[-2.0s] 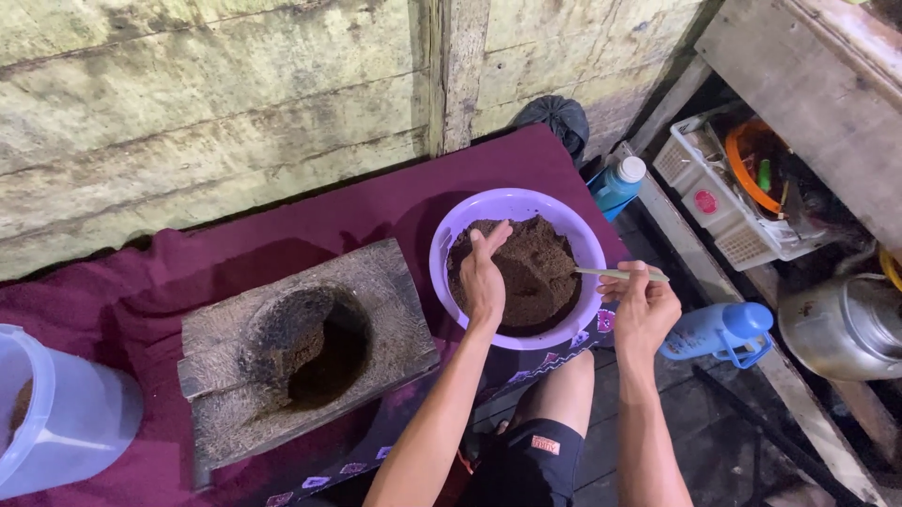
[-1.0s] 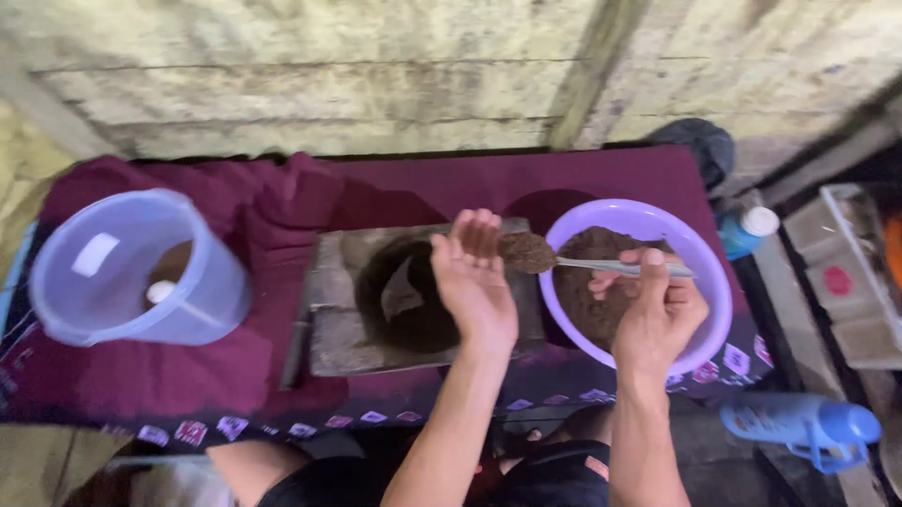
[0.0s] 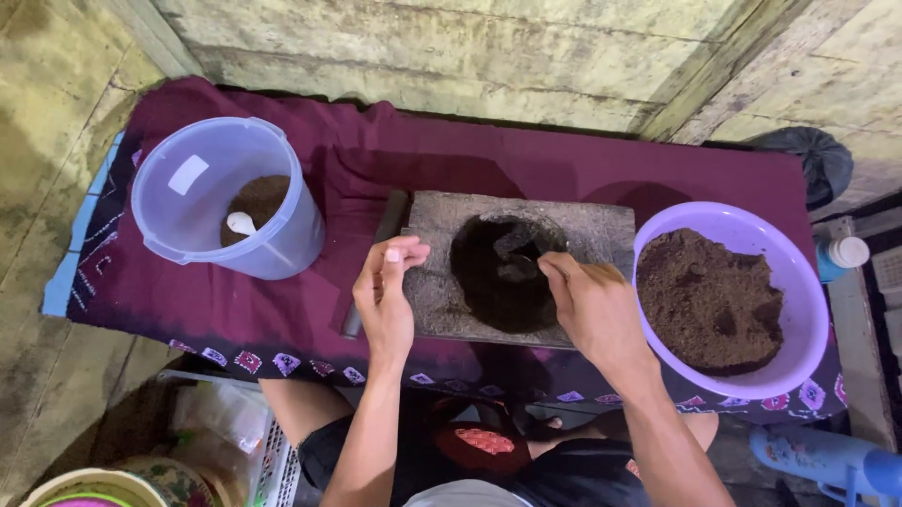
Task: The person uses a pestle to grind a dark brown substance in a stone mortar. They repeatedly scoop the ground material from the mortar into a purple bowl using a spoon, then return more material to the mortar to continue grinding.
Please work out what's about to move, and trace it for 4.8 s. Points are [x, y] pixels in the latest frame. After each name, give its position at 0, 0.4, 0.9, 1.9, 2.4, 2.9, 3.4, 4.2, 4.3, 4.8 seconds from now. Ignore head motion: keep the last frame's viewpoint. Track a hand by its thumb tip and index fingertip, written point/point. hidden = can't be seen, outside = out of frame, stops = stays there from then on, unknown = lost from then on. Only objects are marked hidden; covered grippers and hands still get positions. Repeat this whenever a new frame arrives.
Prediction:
metal spoon: [533, 261] [514, 248] [514, 265] [532, 283] [535, 288] [801, 317] [766, 289] [801, 300] [806, 289] [769, 284]
left hand: [391, 248]/[417, 242] [405, 250]/[422, 244] [416, 253]/[428, 245] [415, 255]/[428, 250] [423, 253]/[434, 246] [754, 389]/[760, 368] [689, 322]/[678, 284] [683, 317]/[667, 282] stops
right hand: [550, 267]/[545, 267] [533, 256]/[523, 255] [527, 280]/[515, 282] [543, 294]/[535, 297] [550, 299]/[535, 295] [858, 352]/[829, 332] [780, 311]/[771, 296] [815, 324]/[806, 315] [824, 308]/[819, 301] [778, 273]/[768, 272]

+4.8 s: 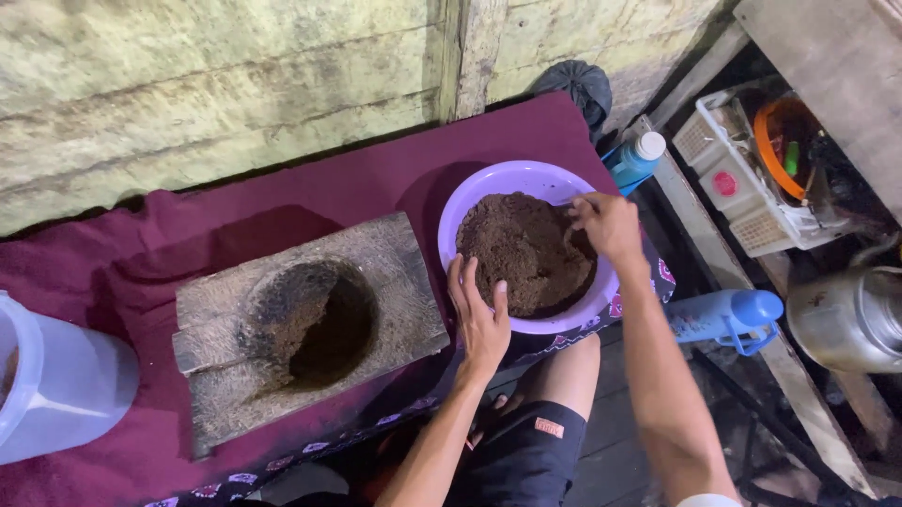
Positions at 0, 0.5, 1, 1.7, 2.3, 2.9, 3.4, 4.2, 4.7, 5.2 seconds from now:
metal spoon: [574, 214] [561, 219] [562, 222] [532, 211] [520, 202] [585, 215] [596, 231] [561, 306] [555, 260] [545, 273]
right hand: [574, 202]/[568, 204] [575, 216]/[571, 211] [583, 238]/[570, 226] [549, 224]/[539, 217] [539, 207]/[530, 205] [602, 222]/[597, 220] [615, 254]/[621, 241] [576, 289]/[591, 289] [562, 279]/[568, 270] [560, 304]/[558, 287]

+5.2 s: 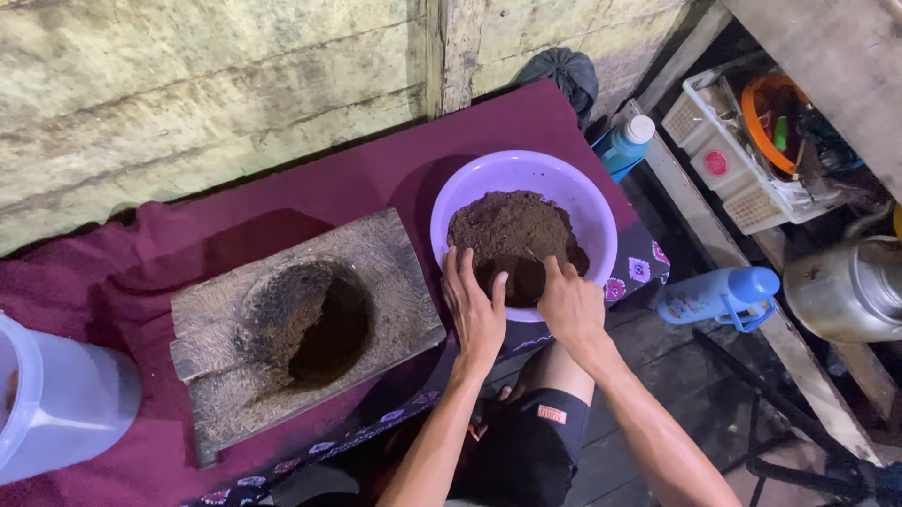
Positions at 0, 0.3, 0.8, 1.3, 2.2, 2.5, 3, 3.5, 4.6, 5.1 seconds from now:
metal spoon: [538, 262] [544, 259] [558, 256] [548, 258] [558, 247] [578, 244] [598, 230] [571, 206] [277, 327] [329, 314]
left hand: [505, 273]/[469, 248] [506, 274]/[470, 248] [503, 268]/[496, 252] [496, 264]/[498, 254] [483, 245]/[491, 234] [489, 244]/[491, 231] [471, 197]/[498, 187] [449, 182]/[499, 174] [187, 341]/[197, 328] [176, 350]/[191, 335]
right hand: [555, 291]/[552, 274] [557, 268]/[554, 266] [576, 248]/[563, 251] [567, 246]/[555, 257] [581, 236]/[568, 244] [617, 233]/[593, 240] [646, 209]/[620, 223] [624, 175]/[593, 195] [295, 334]/[277, 340] [340, 317]/[344, 318]

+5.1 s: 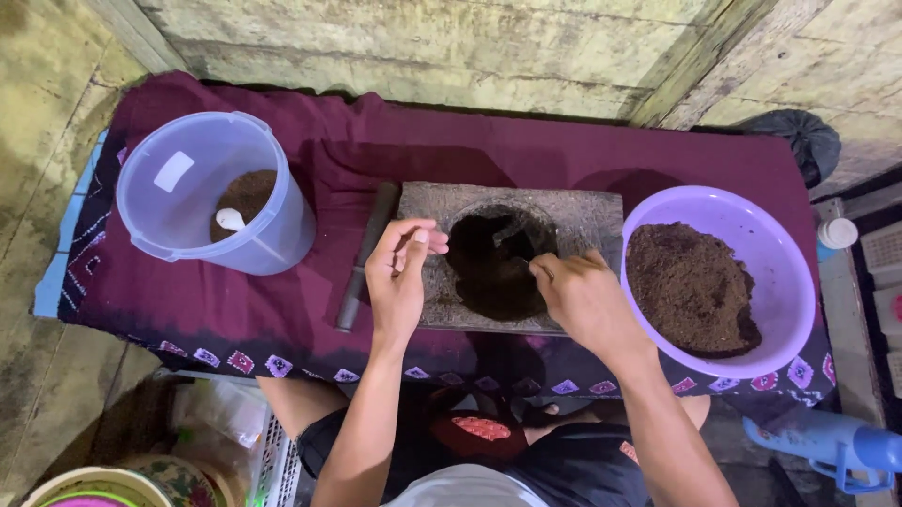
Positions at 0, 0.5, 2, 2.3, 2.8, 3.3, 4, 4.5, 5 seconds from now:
metal spoon: [527, 263] [550, 252] [743, 314] [750, 312] [743, 316] [789, 319] [849, 312] [651, 256] [528, 248]
left hand: [422, 232]/[435, 226] [418, 233]/[433, 225] [664, 310]/[664, 271] [677, 308]/[686, 281] [671, 308]/[675, 275] [692, 254]/[709, 246] [685, 219]/[733, 220] [483, 203]/[502, 174] [430, 227]/[439, 215]
right hand: [538, 271]/[536, 273] [565, 262]/[556, 259] [754, 332]/[744, 326] [770, 316]/[752, 315] [775, 321]/[746, 314] [851, 329]/[813, 323] outside/[879, 318] [712, 244]/[675, 251] [546, 258]/[534, 256]

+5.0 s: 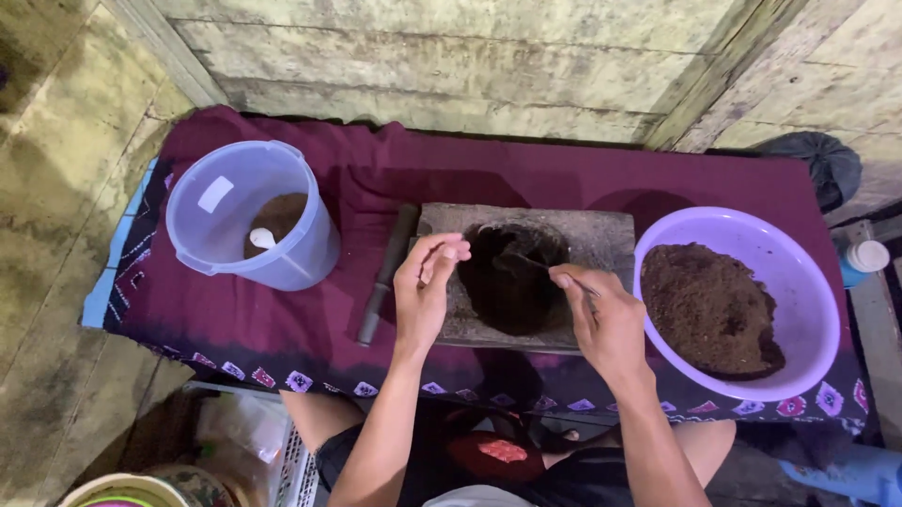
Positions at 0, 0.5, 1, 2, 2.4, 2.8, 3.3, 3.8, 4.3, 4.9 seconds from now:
metal spoon: [547, 269] [520, 276] [530, 277] [531, 246] [512, 248] [506, 260] [543, 261] [534, 304] [532, 312] [846, 333]
left hand: [452, 248]/[461, 236] [449, 253]/[464, 248] [449, 255]/[463, 251] [450, 260]/[464, 254] [450, 258]/[464, 252] [450, 261]/[466, 254] [453, 263]/[467, 255] [456, 262]/[469, 257] [453, 262]/[468, 257] [683, 352]/[691, 342]
right hand: [564, 279]/[552, 277] [526, 276]/[519, 279] [539, 276]/[537, 273] [555, 254]/[538, 253] [528, 252]/[513, 254] [526, 270]/[510, 267] [559, 272]/[549, 273] [547, 309]/[535, 311] [544, 313]/[530, 313] outside/[875, 355]

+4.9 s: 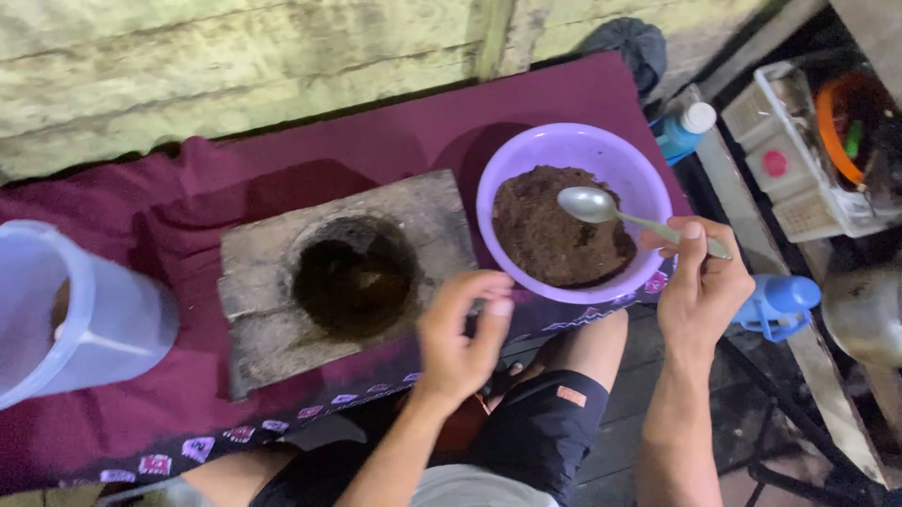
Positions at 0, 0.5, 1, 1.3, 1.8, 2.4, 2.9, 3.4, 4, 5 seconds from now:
metal spoon: [637, 221] [626, 204] [615, 194] [626, 163] [628, 185] [601, 206] [608, 226] [635, 198] [627, 223] [637, 223]
left hand: [500, 299]/[507, 284] [573, 285]/[547, 242] [567, 295]/[539, 243] [565, 290]/[534, 240] [557, 292]/[531, 242] [557, 293]/[530, 243] [557, 293]/[531, 245] [557, 294]/[531, 246] [558, 294]/[531, 245] [574, 242]/[553, 213]
right hand: [694, 224]/[666, 231] [632, 211]/[632, 215] [627, 203]/[621, 205] [638, 172]/[632, 173] [638, 189]/[629, 190] [613, 216]/[607, 215] [620, 217]/[611, 223] [656, 196]/[649, 199] [643, 210]/[629, 233] [679, 213]/[652, 219]

